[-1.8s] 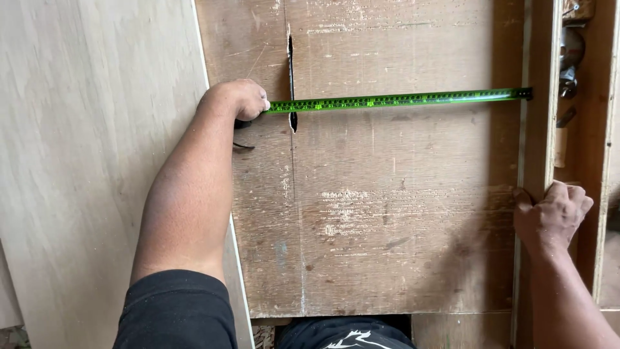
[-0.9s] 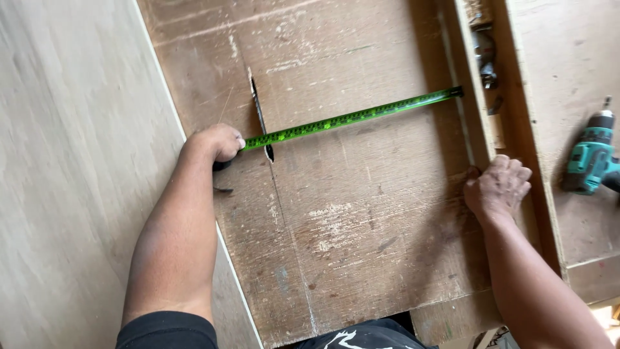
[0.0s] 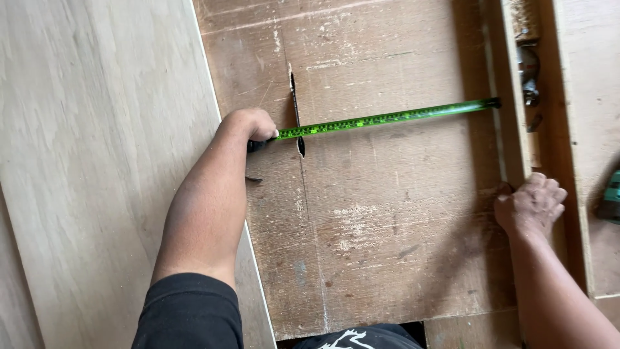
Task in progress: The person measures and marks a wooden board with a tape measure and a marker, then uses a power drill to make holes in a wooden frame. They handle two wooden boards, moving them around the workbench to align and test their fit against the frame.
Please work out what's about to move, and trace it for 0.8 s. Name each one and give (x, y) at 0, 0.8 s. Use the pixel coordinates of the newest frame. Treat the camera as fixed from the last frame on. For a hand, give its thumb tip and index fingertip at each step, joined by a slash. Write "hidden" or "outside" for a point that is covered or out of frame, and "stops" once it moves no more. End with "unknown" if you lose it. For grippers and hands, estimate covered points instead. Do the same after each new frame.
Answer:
long wooden channel frame: (533, 121) (507, 118)
right hand: (504, 191)/(533, 183) (410, 147)/(430, 129)

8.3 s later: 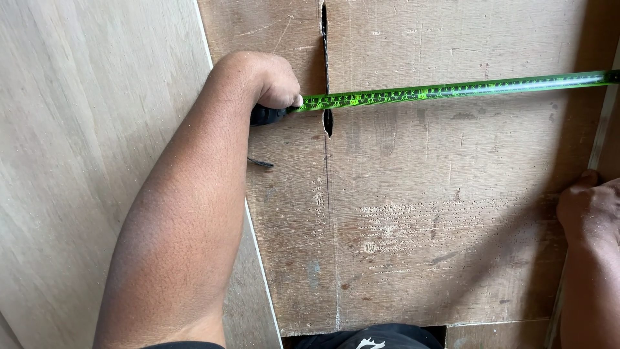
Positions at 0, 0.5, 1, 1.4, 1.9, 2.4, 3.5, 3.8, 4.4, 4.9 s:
black tape measure with green blade: (268, 112) (268, 111) (263, 106) (341, 157) (528, 133) (554, 167) stops
left hand: (296, 103)/(277, 104) (295, 98)/(276, 99) (292, 92)/(274, 94) (345, 132)/(346, 112) (440, 114)/(441, 51) (585, 151)/(588, 114) outside outside outside outside

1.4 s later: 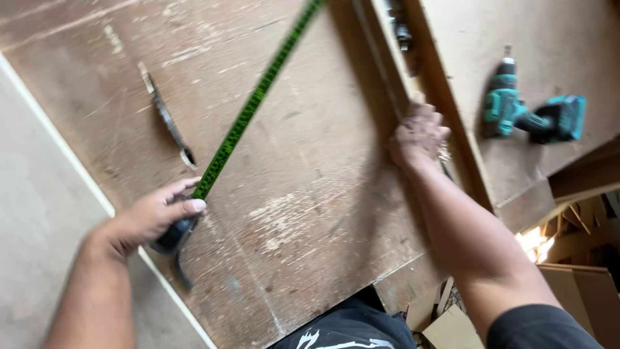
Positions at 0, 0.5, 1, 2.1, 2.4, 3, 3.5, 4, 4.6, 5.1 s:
black tape measure with green blade: (172, 234) (297, 152) (321, 166) stops
teal cordless drill: (523, 114) (523, 114) (523, 114) (508, 117) (541, 56) outside outside outside outside outside
long wooden channel frame: (412, 78) (443, 54) (506, 56) (556, 43) stops
left hand: (206, 207)/(210, 190) (279, 158)/(252, 119) (395, 133)/(382, 111) (412, 105)/(377, 78) (412, 76)/(375, 53) (406, 78)/(375, 51) (407, 79)/(376, 54) (410, 77)/(379, 51) (411, 76)/(378, 50) (415, 76)/(381, 48)
right hand: (405, 131)/(420, 100) (384, 104)/(398, 67) (374, 113)/(397, 67) (489, 126)/(497, 76) (518, 50)/(517, 37) outside outside outside outside outside

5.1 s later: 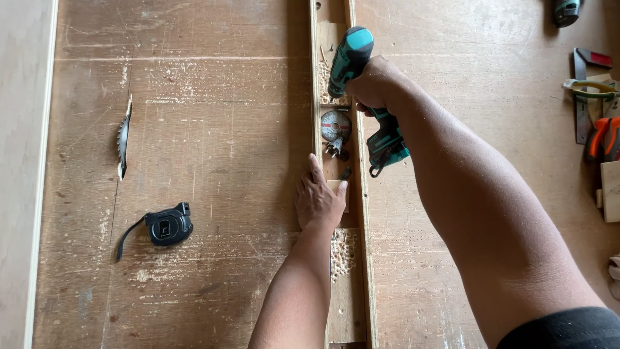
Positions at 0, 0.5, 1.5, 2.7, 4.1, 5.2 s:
black tape measure with green blade: (169, 226) (169, 226) (169, 226) (169, 226) (169, 226) outside
teal cordless drill: (366, 95) (367, 103) (378, 218) (361, 210) (393, 245) outside
left hand: (344, 182)/(308, 154) (347, 187)/(307, 156) (319, 197)/(322, 182) (318, 218)/(308, 183) (270, 194)/(232, 157) (223, 332)/(200, 310)
right hand: (352, 94)/(358, 98) (350, 99)/(353, 96) (358, 212)/(364, 208) (348, 206)/(354, 207) (385, 239)/(382, 196) (334, 308)/(357, 277)

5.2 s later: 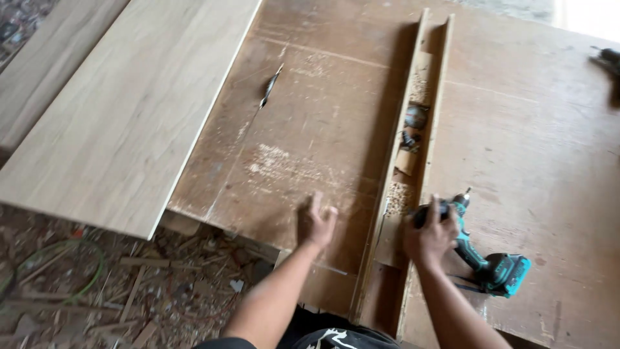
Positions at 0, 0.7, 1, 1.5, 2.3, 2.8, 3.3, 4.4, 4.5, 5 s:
long plywood board: (136, 102) (136, 102) (191, 115) (207, 126) (204, 164) (185, 180) (155, 181) (158, 166) (166, 173) (140, 171)
left hand: (336, 207)/(323, 191) (225, 241)/(223, 246) (234, 254)/(237, 246) (83, 227)/(68, 222) (90, 270)/(89, 254) outside outside outside outside/(15, 227) (75, 254)/(112, 251)
right hand: (411, 222)/(437, 200) (267, 245)/(273, 221) (207, 238)/(231, 227) (212, 275)/(244, 246) (257, 307)/(276, 294) (224, 319)/(213, 331) (118, 332)/(156, 313) (161, 343)/(177, 336) (162, 342)/(178, 339) outside

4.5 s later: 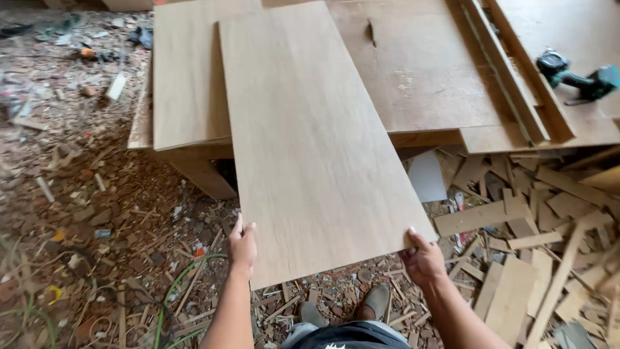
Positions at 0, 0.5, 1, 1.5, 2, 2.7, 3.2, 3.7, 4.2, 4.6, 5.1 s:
long plywood board: (310, 136) (302, 126) (213, 195) (273, 202) (312, 179) (400, 205) (483, 247) (483, 217) (479, 209) (476, 207) (474, 203)
left hand: (250, 222)/(237, 210) (298, 210)/(302, 211) (167, 240)/(137, 202) (269, 286)/(232, 285) (332, 272)/(296, 255) (336, 236)/(308, 240) (395, 226)/(373, 213) (402, 221)/(379, 195) (404, 215)/(381, 189) (403, 212)/(381, 187) (401, 209)/(379, 185)
right hand: (411, 230)/(412, 229) (367, 242)/(365, 218) (327, 245)/(326, 239) (391, 237)/(401, 218) (429, 250)/(461, 256) outside outside outside outside outside outside

